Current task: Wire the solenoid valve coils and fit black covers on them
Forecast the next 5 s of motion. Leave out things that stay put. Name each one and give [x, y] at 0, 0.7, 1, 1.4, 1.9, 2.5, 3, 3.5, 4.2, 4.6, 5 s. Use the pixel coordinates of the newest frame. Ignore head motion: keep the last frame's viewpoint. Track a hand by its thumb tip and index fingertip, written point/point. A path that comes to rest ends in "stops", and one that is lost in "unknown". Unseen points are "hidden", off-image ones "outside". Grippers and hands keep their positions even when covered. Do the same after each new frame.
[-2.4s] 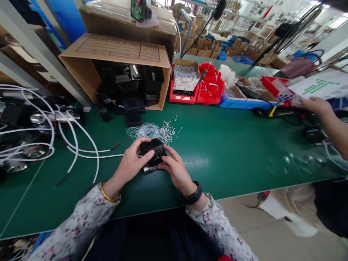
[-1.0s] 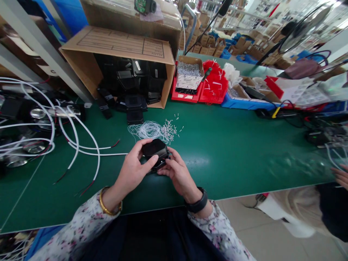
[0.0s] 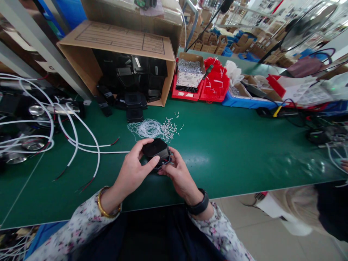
black square plastic cover: [155, 151] [155, 154] [155, 153] [155, 155] [153, 153] [155, 153] [156, 154] [157, 156] [151, 154] [154, 155] [143, 147]
solenoid valve with white cable: [159, 164] [161, 165] [163, 165] [165, 165] [164, 163] [166, 162] [165, 164] [166, 166] [165, 162] [166, 163] [164, 165]
left hand: [157, 157]/[154, 141] [157, 163]/[157, 148] [159, 162]/[158, 146] [161, 166]/[161, 147] [160, 158]/[158, 145] [162, 158]/[158, 146] [162, 161]/[157, 148] [165, 164]/[160, 149] [156, 160]/[153, 148] [160, 164]/[156, 151] [139, 148]/[143, 141]
right hand: [162, 167]/[166, 149] [163, 168]/[166, 150] [163, 168]/[167, 150] [167, 166]/[168, 150] [169, 163]/[169, 150] [165, 170]/[169, 152] [170, 166]/[171, 153] [174, 163]/[172, 155] [176, 165]/[174, 158] [176, 165]/[174, 157] [180, 176]/[168, 149]

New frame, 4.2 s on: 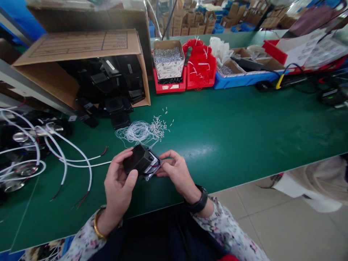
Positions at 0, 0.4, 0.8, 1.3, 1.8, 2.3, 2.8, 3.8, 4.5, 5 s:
black square plastic cover: [136, 159] [140, 160] [128, 154] [128, 161] stops
solenoid valve with white cable: [150, 165] [152, 167] [149, 169] [149, 171] stops
left hand: [135, 167]/[131, 154] [141, 170]/[134, 157] [114, 157]/[119, 149] [130, 173]/[122, 154] [153, 183]/[146, 158] stops
right hand: [161, 166]/[160, 159] [162, 167]/[160, 158] [166, 178]/[154, 151] [163, 178]/[155, 153] [159, 176]/[155, 154] [157, 163]/[154, 157] [157, 170]/[154, 157] [155, 165]/[153, 157] [151, 157]/[154, 157] [152, 156]/[152, 157]

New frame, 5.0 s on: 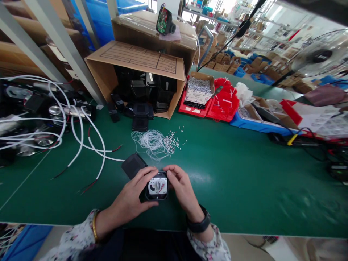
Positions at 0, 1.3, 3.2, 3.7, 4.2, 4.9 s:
solenoid valve with white cable: [157, 186] [156, 187] [155, 180] stops
thin translucent gasket ring: hidden hidden [146, 137] [135, 114] [186, 146] [202, 163]
right hand: [168, 172]/[164, 172] [164, 174]/[162, 172] [145, 135]/[143, 136] [137, 101]/[143, 107] [197, 134]/[197, 142] [197, 158]/[198, 155]

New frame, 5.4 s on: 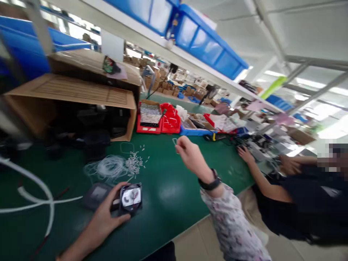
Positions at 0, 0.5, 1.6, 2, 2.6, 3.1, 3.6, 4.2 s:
solenoid valve with white cable: [130, 199] [119, 201] [123, 204] [124, 205] [126, 205] [127, 203] [129, 203] [129, 200]
thin translucent gasket ring: [176, 144] [107, 218] [123, 202] [124, 203] [127, 202] [128, 203] [129, 202] [129, 199]
left hand: [127, 210]/[125, 184] [126, 218]/[122, 183] [122, 222]/[115, 191] [121, 223]/[113, 207] [122, 223]/[120, 192] [119, 210]/[116, 186] [121, 190]/[124, 192] [121, 190]/[124, 188]
right hand: [176, 148]/[176, 150] [116, 215]/[119, 218] [123, 189]/[119, 191] [121, 189]/[122, 192] [130, 187]/[128, 191] [135, 186]/[134, 194] [134, 186]/[134, 195] [138, 189]/[136, 182]

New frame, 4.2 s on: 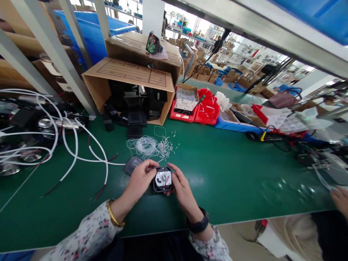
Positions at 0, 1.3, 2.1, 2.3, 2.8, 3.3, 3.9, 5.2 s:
black square plastic cover: [132, 165] [132, 165] [126, 163] [146, 163] [193, 163] [189, 181] [164, 179] [146, 204]
solenoid valve with white cable: [163, 180] [163, 176] [164, 174] [165, 170] [160, 177] [161, 178] [152, 180] [146, 185]
left hand: [157, 169]/[159, 168] [154, 181]/[158, 162] [158, 184]/[158, 168] [156, 185]/[160, 169] [159, 193]/[153, 162] [161, 192]/[156, 163] [159, 190]/[157, 162] [144, 219]/[144, 190]
right hand: [171, 173]/[169, 165] [171, 181]/[172, 164] [123, 178]/[122, 161] [121, 167]/[117, 160] [189, 159]/[192, 155] [186, 192]/[187, 168] [167, 179]/[163, 177] [148, 214]/[147, 190]

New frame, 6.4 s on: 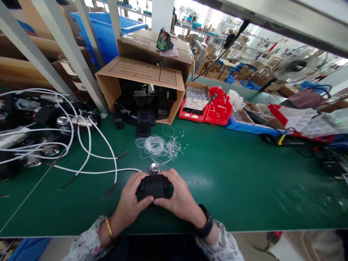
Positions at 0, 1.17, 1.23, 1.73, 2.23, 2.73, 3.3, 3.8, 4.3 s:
black square plastic cover: [154, 188] [176, 198] stops
solenoid valve with white cable: [154, 174] [181, 190] stops
left hand: [153, 200]/[149, 182] [171, 144]/[170, 148] [174, 141]/[173, 142] [180, 143]/[178, 143] [154, 161]/[152, 162] [158, 186]/[157, 183] [172, 174]/[169, 176] [172, 176]/[176, 179] [164, 181]/[168, 178]
right hand: [153, 204]/[158, 179] [190, 149]/[190, 150] [192, 153]/[192, 154] [193, 184]/[191, 186] unknown

